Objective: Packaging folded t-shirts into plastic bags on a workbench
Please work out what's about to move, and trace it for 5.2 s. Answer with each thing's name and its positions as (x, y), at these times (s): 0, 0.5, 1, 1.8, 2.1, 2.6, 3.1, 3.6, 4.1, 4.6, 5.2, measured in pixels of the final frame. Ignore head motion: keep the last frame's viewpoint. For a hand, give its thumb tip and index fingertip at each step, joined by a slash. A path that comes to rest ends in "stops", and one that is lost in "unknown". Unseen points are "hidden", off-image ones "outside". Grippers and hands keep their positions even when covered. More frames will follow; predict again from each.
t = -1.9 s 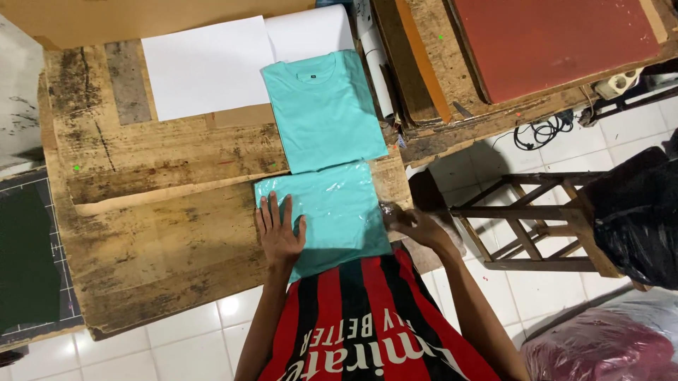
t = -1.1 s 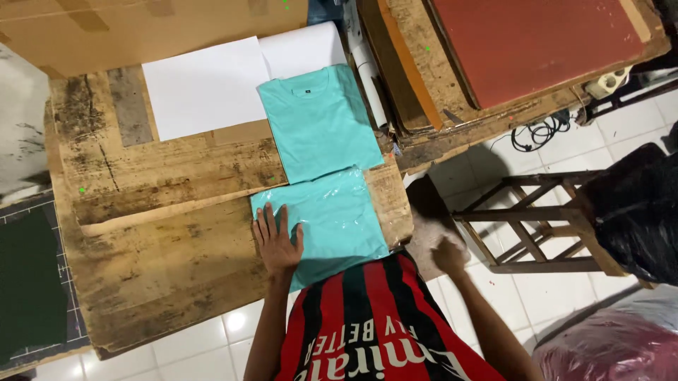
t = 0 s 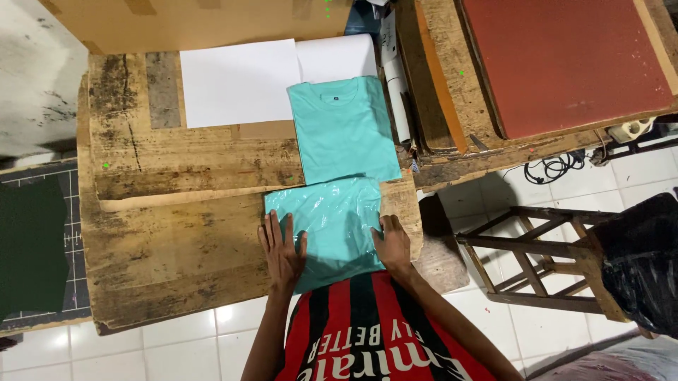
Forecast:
folded turquoise t-shirt: (325, 231) (328, 233) (329, 235) (425, 60) (346, 55) (349, 125) stops
clear plastic bag: (325, 231) (328, 234) (327, 235) (274, 230) (270, 231) (271, 234) (268, 238) (269, 230) (316, 215) (500, 154) outside
left hand: (306, 233)/(290, 216) (305, 233)/(289, 216) (305, 234)/(289, 216) (251, 246)/(222, 229) (245, 248)/(220, 233) (244, 246)/(220, 232) (244, 252)/(217, 240) (227, 252)/(185, 244) unknown
right hand: (373, 230)/(381, 227) (378, 232)/(386, 234) (369, 226)/(372, 230) (438, 34)/(434, 34) (388, 102)/(365, 78) (371, 155)/(347, 136) (352, 177)/(343, 158) (327, 205)/(341, 200) (377, 218)/(372, 208) (642, 184)/(635, 185) outside

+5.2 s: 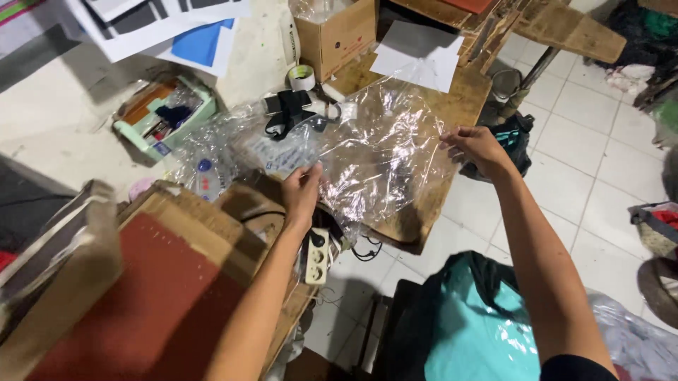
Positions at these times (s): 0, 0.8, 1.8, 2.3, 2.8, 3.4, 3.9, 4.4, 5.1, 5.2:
folded turquoise t-shirt: (482, 328) (482, 328) (488, 358) outside outside outside outside outside outside outside
clear plastic bag: (482, 328) (482, 328) (488, 358) outside outside outside outside outside outside outside
left hand: (318, 166)/(316, 171) (335, 186)/(308, 167) outside outside outside outside outside outside outside outside
right hand: (444, 139)/(442, 139) (458, 167)/(457, 151) (572, 373)/(577, 366) unknown

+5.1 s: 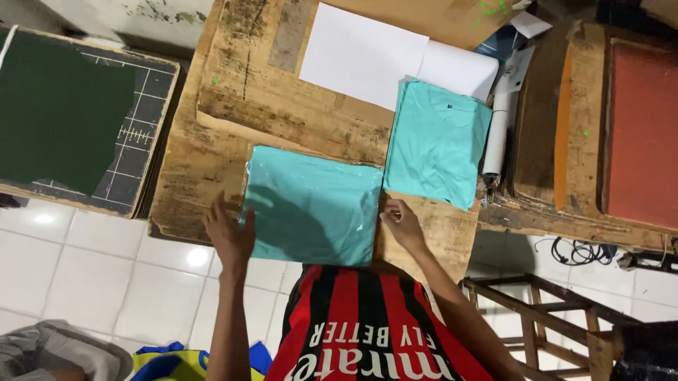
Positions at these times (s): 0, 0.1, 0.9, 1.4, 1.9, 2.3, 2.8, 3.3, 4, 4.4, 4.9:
left hand: (251, 207)/(230, 194) (270, 209)/(248, 186) (297, 203)/(280, 179) stops
right hand: (380, 210)/(387, 200) (375, 213)/(382, 208) (400, 213)/(400, 216) (369, 212)/(370, 214) (373, 198)/(382, 193) (388, 191)/(384, 194) (397, 185)/(398, 191) (391, 219)/(391, 225) (355, 248)/(372, 231) (381, 245)/(388, 254) (384, 227)/(384, 225)

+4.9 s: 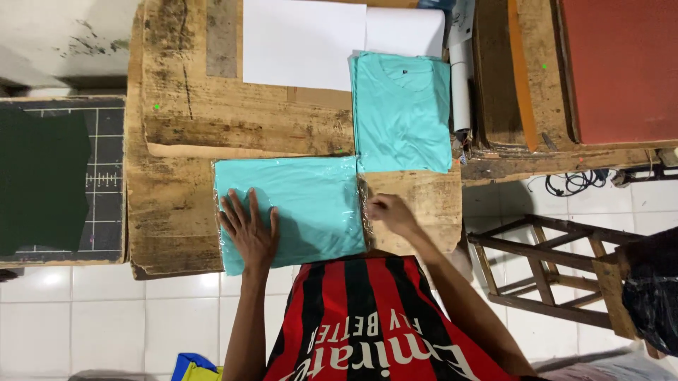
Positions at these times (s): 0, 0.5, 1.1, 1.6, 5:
folded turquoise t-shirt: (289, 212) (292, 211) (324, 205) outside (236, 68)
clear plastic bag: (291, 212) (290, 211) (291, 211) (276, 207) (438, 221)
left hand: (275, 209)/(252, 190) (256, 214)/(233, 198) (257, 214)/(237, 195) (238, 225)/(210, 210) (377, 242)/(371, 231)
right hand: (371, 210)/(370, 208) (342, 208)/(348, 205) (386, 185)/(386, 183) outside (527, 223)/(520, 214)

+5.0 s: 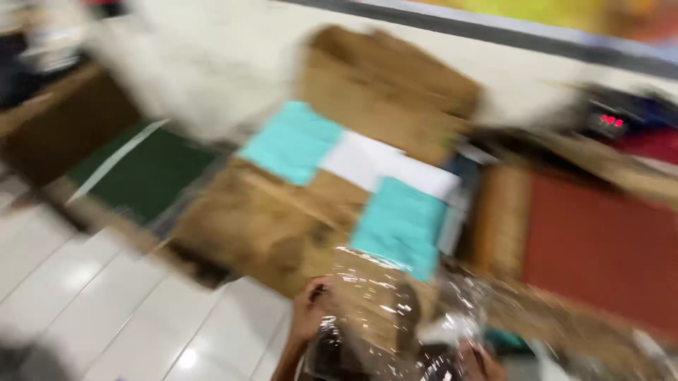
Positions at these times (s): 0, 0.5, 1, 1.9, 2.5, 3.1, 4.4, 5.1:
clear plastic bag: (392, 312) (565, 366) outside outside outside outside hidden hidden
folded turquoise t-shirt: hidden outside outside outside outside outside (617, 370) (372, 257)
clear plastic bag: hidden outside outside outside outside outside (615, 376) (376, 263)
left hand: (330, 294)/(330, 283) (478, 304)/(476, 296) outside outside outside (586, 374)/(586, 376) (515, 343)/(505, 307) (269, 247)/(310, 247)
right hand: (480, 359)/(478, 350) outside outside outside outside outside outside (317, 303)/(298, 297)

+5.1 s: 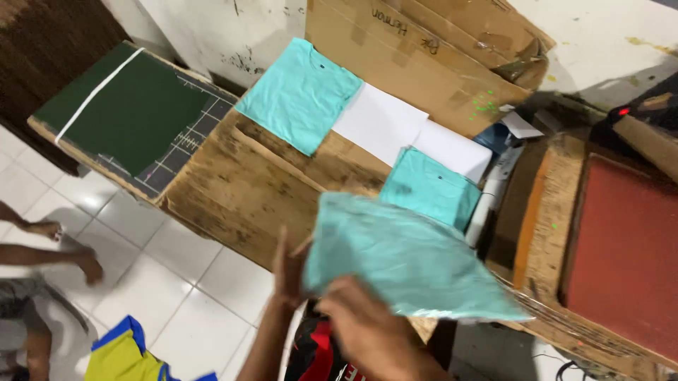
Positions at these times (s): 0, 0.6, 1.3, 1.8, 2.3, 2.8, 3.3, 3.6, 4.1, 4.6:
folded turquoise t-shirt: (403, 259) (308, 230) (298, 219) (298, 219) (298, 219) (298, 219) (298, 219) (298, 219) (297, 221) (326, 213)
clear plastic bag: (403, 259) (317, 246) (303, 241) stops
left hand: (284, 229)/(329, 230) (260, 209)/(258, 193) (294, 223)/(294, 200) (293, 223)/(293, 199) (293, 221)/(292, 197) (294, 221)/(293, 199) (294, 222)/(293, 200) (284, 216)/(283, 194) (277, 213)/(273, 190) (273, 211)/(271, 190)
right hand: (339, 316)/(318, 309) (336, 260)/(339, 251) (345, 254)/(347, 255) (355, 235)/(368, 230) (364, 220)/(386, 214) (342, 245)/(380, 236) (366, 256)/(366, 253) (353, 247)/(357, 246) (332, 231)/(335, 242) (375, 206)/(407, 235)

